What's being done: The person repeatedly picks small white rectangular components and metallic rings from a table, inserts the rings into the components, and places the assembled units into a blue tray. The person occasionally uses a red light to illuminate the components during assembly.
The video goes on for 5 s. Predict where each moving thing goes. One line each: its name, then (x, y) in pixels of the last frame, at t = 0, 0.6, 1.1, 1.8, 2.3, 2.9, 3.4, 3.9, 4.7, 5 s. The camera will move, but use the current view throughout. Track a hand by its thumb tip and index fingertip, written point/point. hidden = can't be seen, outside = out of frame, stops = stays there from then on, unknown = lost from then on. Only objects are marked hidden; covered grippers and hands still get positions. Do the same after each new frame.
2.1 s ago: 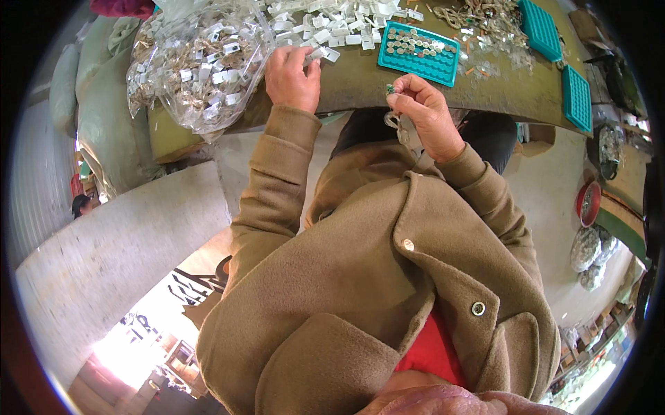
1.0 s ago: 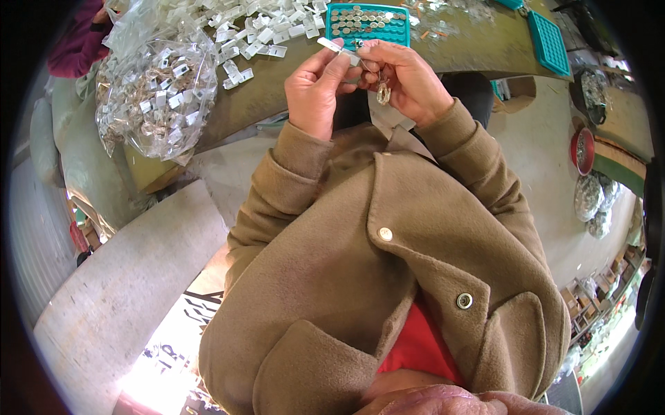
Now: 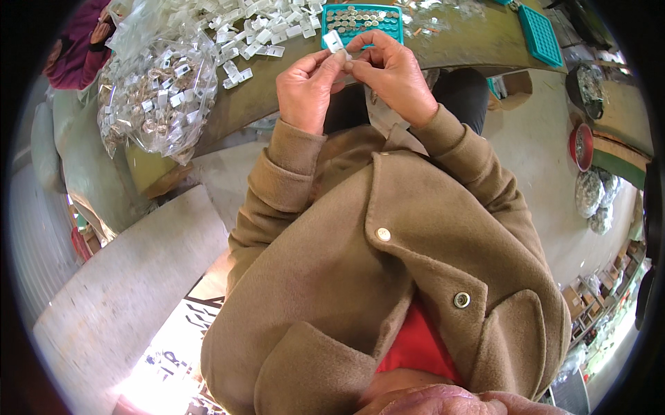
small white hinged plastic battery case: (336, 46) (319, 51) (319, 45) (321, 46) (327, 50) (349, 51) (351, 44) (354, 38) (362, 40) (362, 35)
coiled LED wire with small green circuit board: (372, 93) (361, 91) (356, 81) (362, 80) (380, 63) (378, 80) (378, 84) (378, 80) (381, 83) (387, 76)
left hand: (337, 56)/(338, 50) (311, 53)/(323, 52) (317, 49)/(323, 48) (312, 48)/(327, 46) (310, 56)/(329, 47) (349, 61)/(355, 57) (350, 56)/(358, 54) (352, 50)/(358, 46) (359, 51)/(364, 48) (360, 42)/(368, 46)
right hand: (351, 63)/(348, 52) (352, 68)/(348, 55) (344, 58)/(346, 59) (353, 58)/(354, 55) (358, 60)/(363, 55) (387, 15)/(388, 11) (380, 24)/(379, 19) (377, 31)/(379, 25) (381, 44)/(375, 41) (401, 16)/(396, 8)

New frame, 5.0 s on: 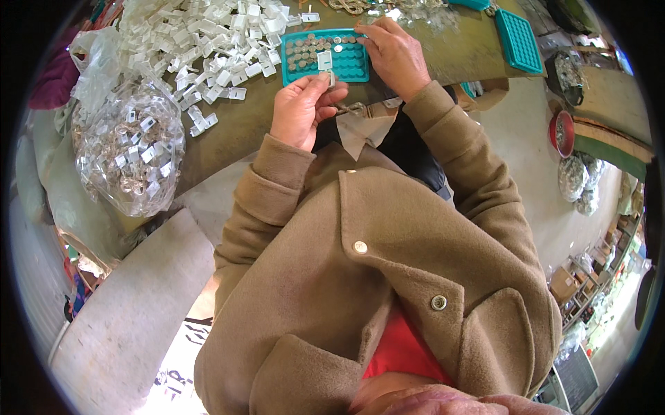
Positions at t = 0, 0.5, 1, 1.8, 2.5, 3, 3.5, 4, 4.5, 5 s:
small white hinged plastic battery case: (325, 65) (325, 63) (327, 72) (329, 87) (333, 102) (360, 107) (351, 101) (351, 98) (344, 94) (342, 93)
coiled LED wire with small green circuit board: (353, 108) (350, 107) (344, 114) (354, 131) (349, 122) (373, 144) (356, 145) (340, 144) (320, 140) (325, 139)
left hand: (323, 75)/(332, 77) (326, 79)/(334, 75) (329, 91)/(331, 77) (313, 98)/(327, 91) (314, 97)/(332, 100) (354, 111)/(365, 106) (344, 103)/(357, 104) (334, 98)/(349, 100) (329, 90)/(342, 91) (327, 86)/(345, 93)
right hand: (367, 38)/(360, 29) (342, 69)/(340, 58) (340, 84)/(335, 81) (328, 82)/(318, 85) (336, 111)/(327, 93) (387, 101)/(393, 70) (393, 99)/(393, 87) (377, 94)/(380, 94) (360, 105)/(361, 97) (355, 99)/(358, 94)

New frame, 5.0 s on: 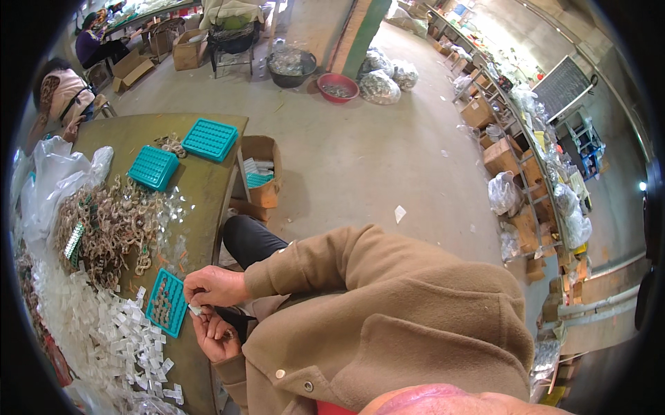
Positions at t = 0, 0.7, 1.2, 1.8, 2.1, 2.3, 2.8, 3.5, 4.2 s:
small white hinged plastic battery case: (194, 308) (194, 313) (207, 314) (189, 318) (195, 324) (194, 328) (194, 338) (194, 351) (199, 357)
coiled LED wire with small green circuit board: (224, 334) (220, 340) (219, 339) (218, 337) (219, 334) (217, 336) (181, 341) (217, 348) hidden
coiled LED wire with small green circuit board: hidden hidden hidden (142, 264) (142, 264) (142, 264) (146, 281) (211, 301) (209, 340)
left hand: (189, 312)/(198, 304) (186, 319)/(195, 312) (200, 321)/(205, 312) (186, 318)/(187, 311) (184, 318)/(187, 314) (183, 320)/(187, 317) (154, 333)/(149, 327) (179, 332)/(182, 329) (195, 339)/(192, 338)
right hand: (198, 305)/(196, 301) (196, 308)/(194, 304) (206, 307)/(203, 308) (159, 253)/(161, 252) (150, 243)/(148, 240) (143, 249)/(139, 245) (142, 282)/(135, 281) (179, 317)/(164, 324) (187, 331)/(186, 332)

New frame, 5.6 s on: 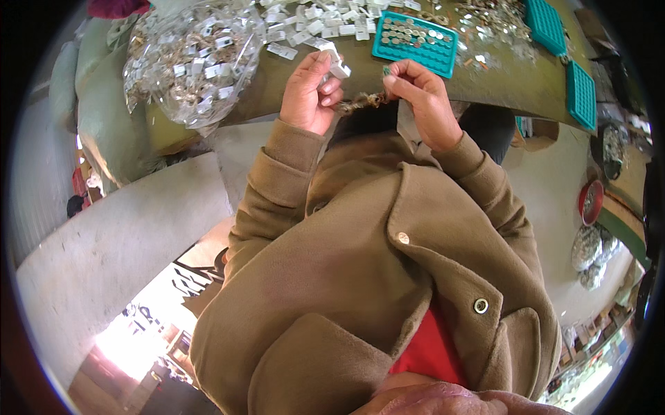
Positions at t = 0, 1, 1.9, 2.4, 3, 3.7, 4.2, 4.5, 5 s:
small white hinged plastic battery case: (340, 72) (358, 89) hidden hidden (353, 97) (373, 88) (386, 83) (384, 84) (380, 86)
coiled LED wire with small green circuit board: (344, 107) (371, 120) (370, 113) (369, 110) (386, 127) (387, 116) (389, 109) (390, 107) (388, 120)
small white hinged plastic battery case: (328, 53) (392, 67) (396, 61) (378, 64) (374, 64) (400, 64) (406, 48) (409, 48) (408, 61)
coiled LED wire with small green circuit board: (371, 100) (406, 115) (397, 111) (397, 99) (403, 81) (425, 91) (425, 86) stops
left hand: (321, 57)/(331, 55) (385, 81)/(389, 68) (390, 78)/(389, 60) (377, 70)/(379, 66) (361, 64)/(372, 62) (396, 74)/(403, 72) (399, 60)/(407, 58) (404, 63)/(408, 57) (399, 71)/(405, 68)
right hand: (389, 77)/(391, 78) (404, 80)/(402, 82) (398, 78)/(397, 79) (398, 84)/(399, 73) (403, 84)/(409, 75) (447, 40)/(448, 34) (442, 40)/(445, 35) (426, 56)/(431, 48) (418, 77)/(414, 72)

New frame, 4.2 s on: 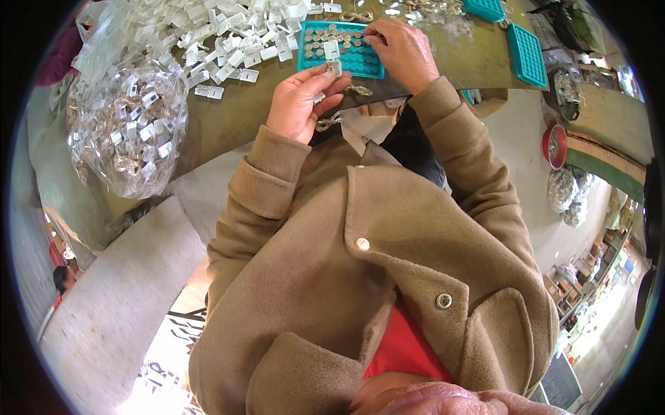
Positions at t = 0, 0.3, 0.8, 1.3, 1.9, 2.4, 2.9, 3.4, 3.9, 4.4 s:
small white hinged plastic battery case: (319, 98) (317, 99) (313, 103) (310, 106) hidden hidden (324, 135) (330, 134) (336, 134) (354, 124)
coiled LED wire with small green circuit board: (327, 123) (328, 122) (329, 135) (325, 131) (328, 139) (336, 151) (343, 163) (351, 161) (352, 163) (357, 160)
small white hinged plastic battery case: (332, 56) (336, 56) (337, 70) (318, 64) (333, 70) (341, 74) (344, 92) (342, 97) (354, 107) (376, 98)
coiled LED wire with small green circuit board: (359, 90) (359, 91) (355, 93) (350, 94) (347, 107) (357, 124) (367, 141) (359, 120) (360, 127) (380, 130)
left hand: (327, 71)/(335, 65) (333, 74)/(337, 64) (329, 83)/(335, 77) (316, 76)/(323, 77) (332, 85)/(337, 79) (335, 96)/(336, 81) (329, 100)/(341, 94) (320, 93)/(334, 90) (341, 99)/(353, 103) (372, 100)/(380, 97)
right hand: (369, 36)/(371, 30) (354, 61)/(358, 52) (350, 85)/(345, 80) (348, 52)/(346, 46) (344, 76)/(341, 71) (347, 81)/(350, 73) (344, 90)/(335, 94) (350, 104)/(329, 86) (363, 115)/(357, 99) (408, 87)/(414, 70)

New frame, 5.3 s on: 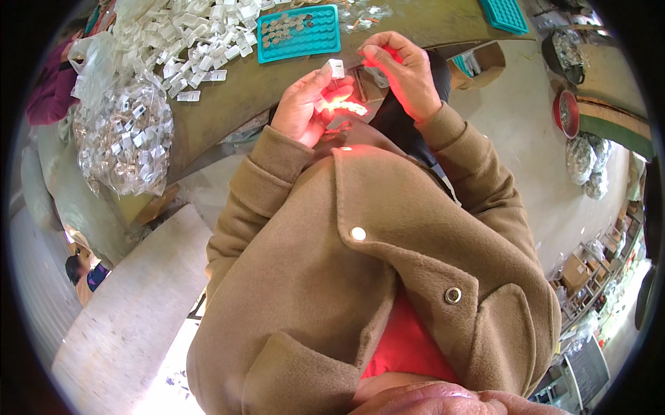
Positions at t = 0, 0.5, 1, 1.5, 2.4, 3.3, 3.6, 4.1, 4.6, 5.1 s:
coiled LED wire with small green circuit board: (338, 129) (339, 136) (329, 132) (326, 136) hidden hidden hidden hidden hidden hidden
small white hinged plastic battery case: (336, 68) (325, 70) (323, 76) (321, 78) hidden hidden hidden hidden hidden hidden
coiled LED wire with small green circuit board: (347, 107) (337, 117) (334, 120) (333, 123) hidden hidden hidden hidden hidden hidden
coiled LED wire with small green circuit board: hidden hidden hidden hidden outside (253, 60) (285, 94) (300, 102) (295, 101) (293, 104)
left hand: (323, 67)/(340, 71) (305, 70)/(329, 72) (315, 74)/(325, 78) (312, 74)/(319, 82) (96, 121)/(92, 112) (244, 52)/(252, 50) (264, 67)/(277, 64) (289, 72)/(289, 73) (292, 79)/(292, 78) (209, 69)/(202, 61)
right hand: (369, 50)/(364, 49) (341, 66)/(337, 61) (335, 70)/(334, 67) (334, 71)/(332, 68) outside (256, 58)/(260, 49) (272, 50)/(259, 49) (293, 61)/(291, 51) (297, 65)/(296, 64) (290, 71)/(293, 73)

